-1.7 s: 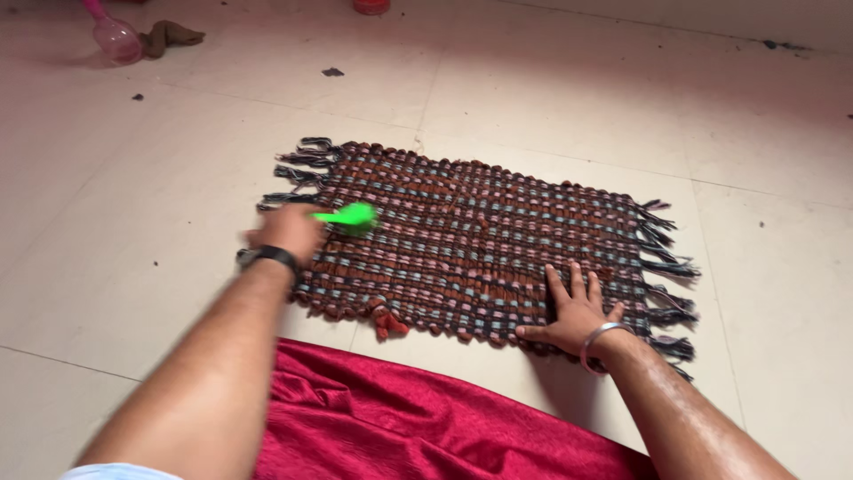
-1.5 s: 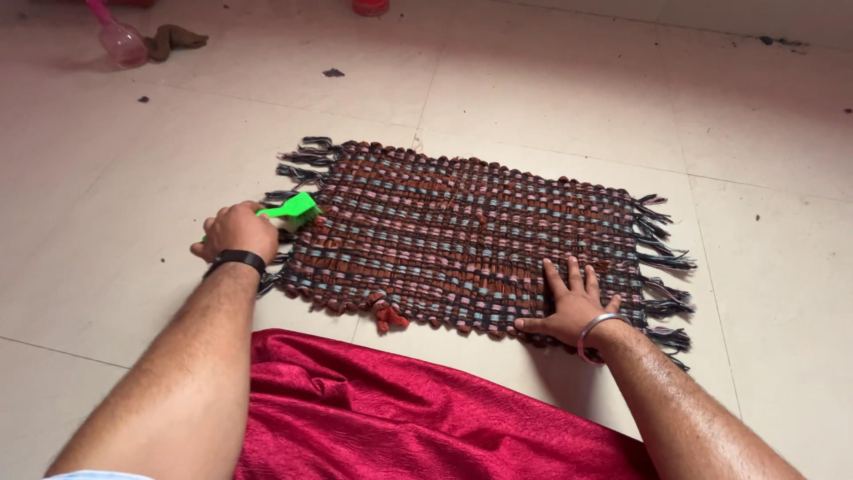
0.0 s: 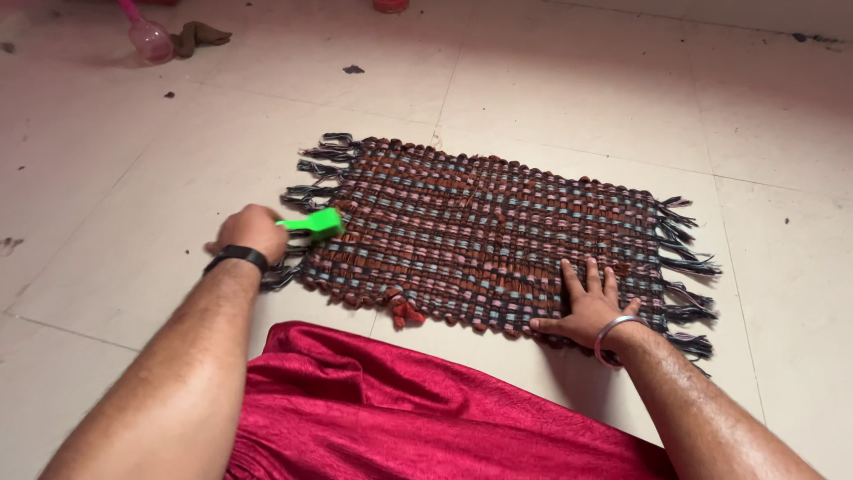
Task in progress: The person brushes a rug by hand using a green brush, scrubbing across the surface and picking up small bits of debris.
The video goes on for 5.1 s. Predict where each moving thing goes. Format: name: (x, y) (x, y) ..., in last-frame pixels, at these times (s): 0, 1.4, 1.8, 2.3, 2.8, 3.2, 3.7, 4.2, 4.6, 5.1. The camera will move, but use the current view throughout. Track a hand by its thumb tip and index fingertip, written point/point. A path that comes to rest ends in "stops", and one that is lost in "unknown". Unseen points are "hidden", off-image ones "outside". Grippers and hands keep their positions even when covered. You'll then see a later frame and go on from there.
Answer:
green scrub brush: (307, 224) (347, 209) (312, 206) (323, 202) (397, 250) (274, 221) (399, 244) (358, 196) (381, 204) (419, 198)
left hand: (282, 232)/(287, 221) (325, 223)/(327, 215) (290, 226)/(288, 216) (305, 215)/(301, 209) (374, 248)/(370, 240) (264, 229)/(257, 222) (375, 240)/(369, 229) (338, 219)/(334, 214) (357, 219)/(353, 210) (388, 221)/(388, 212)

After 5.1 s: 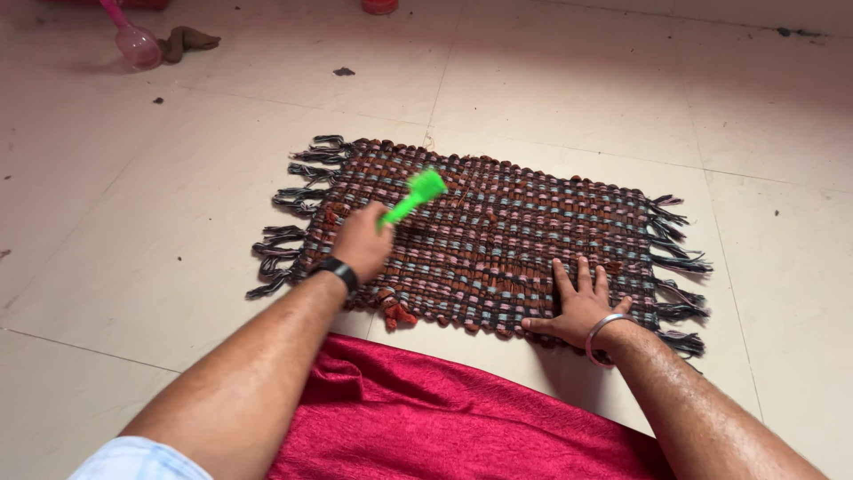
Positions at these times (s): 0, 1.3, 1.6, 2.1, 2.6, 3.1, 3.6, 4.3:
green scrub brush: (412, 200) (336, 199) (454, 239) (330, 195) (412, 220) (450, 214) (506, 256) (462, 253)
left hand: (381, 224)/(381, 215) (329, 221)/(321, 213) (418, 248)/(419, 240) (326, 221)/(319, 211) (384, 238)/(383, 229) (430, 250)/(431, 236) (477, 291)/(462, 262) (481, 293)/(442, 244)
right hand: (523, 330)/(557, 262) (522, 329)/(557, 264) (522, 329)/(556, 263) (522, 328)/(557, 261) (521, 327)/(556, 262) (516, 300)/(538, 264) (512, 282)/(515, 273) (510, 283)/(499, 273)

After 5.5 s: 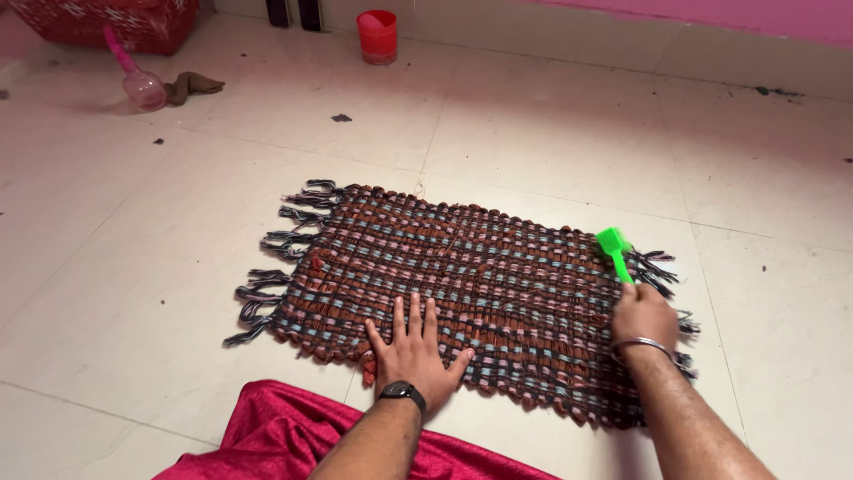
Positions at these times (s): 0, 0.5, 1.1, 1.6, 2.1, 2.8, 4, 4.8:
green scrub brush: (618, 259) (438, 267) (372, 284) (454, 197) (353, 244) (447, 234) (594, 193) (589, 180)
right hand: (623, 280)/(621, 291) (472, 295)/(476, 299) (409, 298)/(418, 306) (456, 221)/(461, 232) (387, 255)/(395, 259) (471, 257)/(479, 264) (580, 217)/(579, 225) (583, 211)/(584, 221)

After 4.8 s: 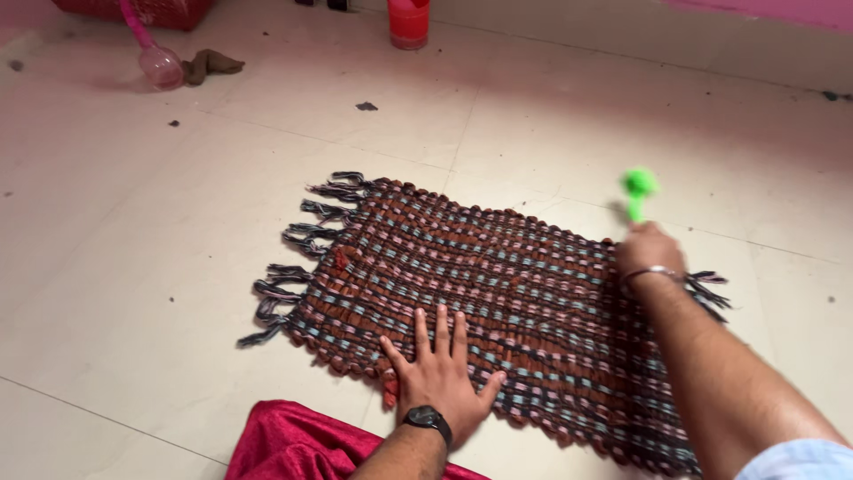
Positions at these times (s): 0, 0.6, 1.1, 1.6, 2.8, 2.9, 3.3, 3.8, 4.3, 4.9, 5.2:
green scrub brush: (637, 199) (565, 205) (486, 243) (620, 219) (678, 282) (715, 286) (488, 282) (648, 263) (581, 265) (466, 304) (674, 281)
right hand: (628, 232)/(627, 242) (584, 231)/(580, 231) (517, 265)/(518, 279) (626, 254)/(623, 268) (691, 315)/(690, 313) (718, 317)/(717, 325) (530, 310)/(527, 318) (645, 286)/(643, 304) (608, 299)/(604, 310) (502, 333)/(508, 340) (678, 309)/(679, 324)

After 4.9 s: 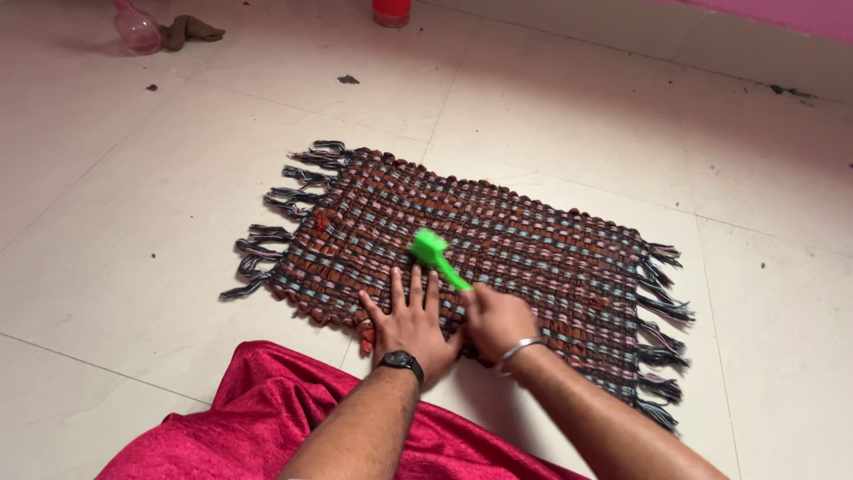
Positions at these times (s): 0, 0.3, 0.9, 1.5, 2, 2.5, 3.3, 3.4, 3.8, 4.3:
green scrub brush: (441, 263) (632, 246) (508, 292) (517, 304) (660, 324) (528, 323) (576, 312) (642, 311) (511, 283) (689, 296)
left hand: (459, 328)/(429, 272) (467, 321)/(430, 270) (481, 339)/(430, 270) stops
right hand: (474, 289)/(479, 297) (634, 270)/(635, 286) (542, 316)/(548, 317) (571, 310)/(572, 316) (699, 327)/(708, 333) (573, 325)/(591, 315) (624, 322)/(637, 318) (683, 327)/(696, 335) (566, 314)/(573, 319) (705, 320)/(711, 326)

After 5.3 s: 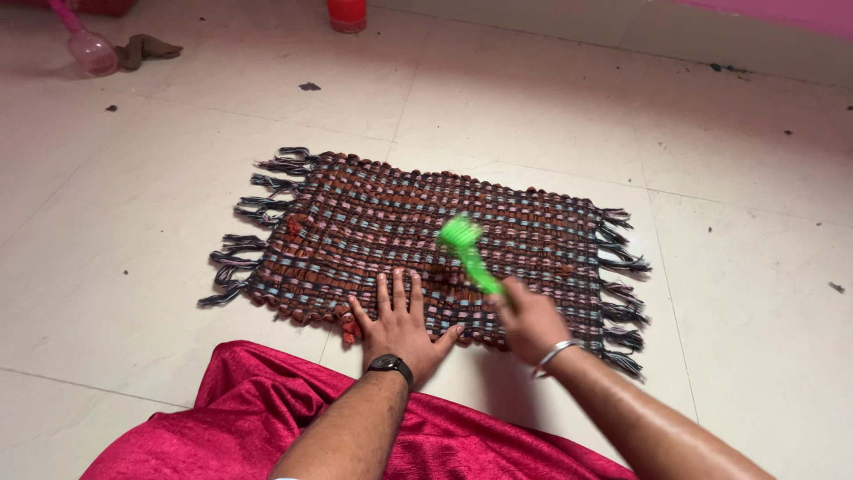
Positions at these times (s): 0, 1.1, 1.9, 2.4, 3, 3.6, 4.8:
green scrub brush: (471, 256) (589, 236) (583, 221) (566, 235) (505, 251) (457, 271) (617, 244)
right hand: (501, 293)/(507, 299) (597, 265)/(598, 279) (576, 261)/(576, 277) (591, 265)/(589, 276) (541, 272)/(545, 279) (500, 284)/(501, 291) (651, 262)/(651, 275)

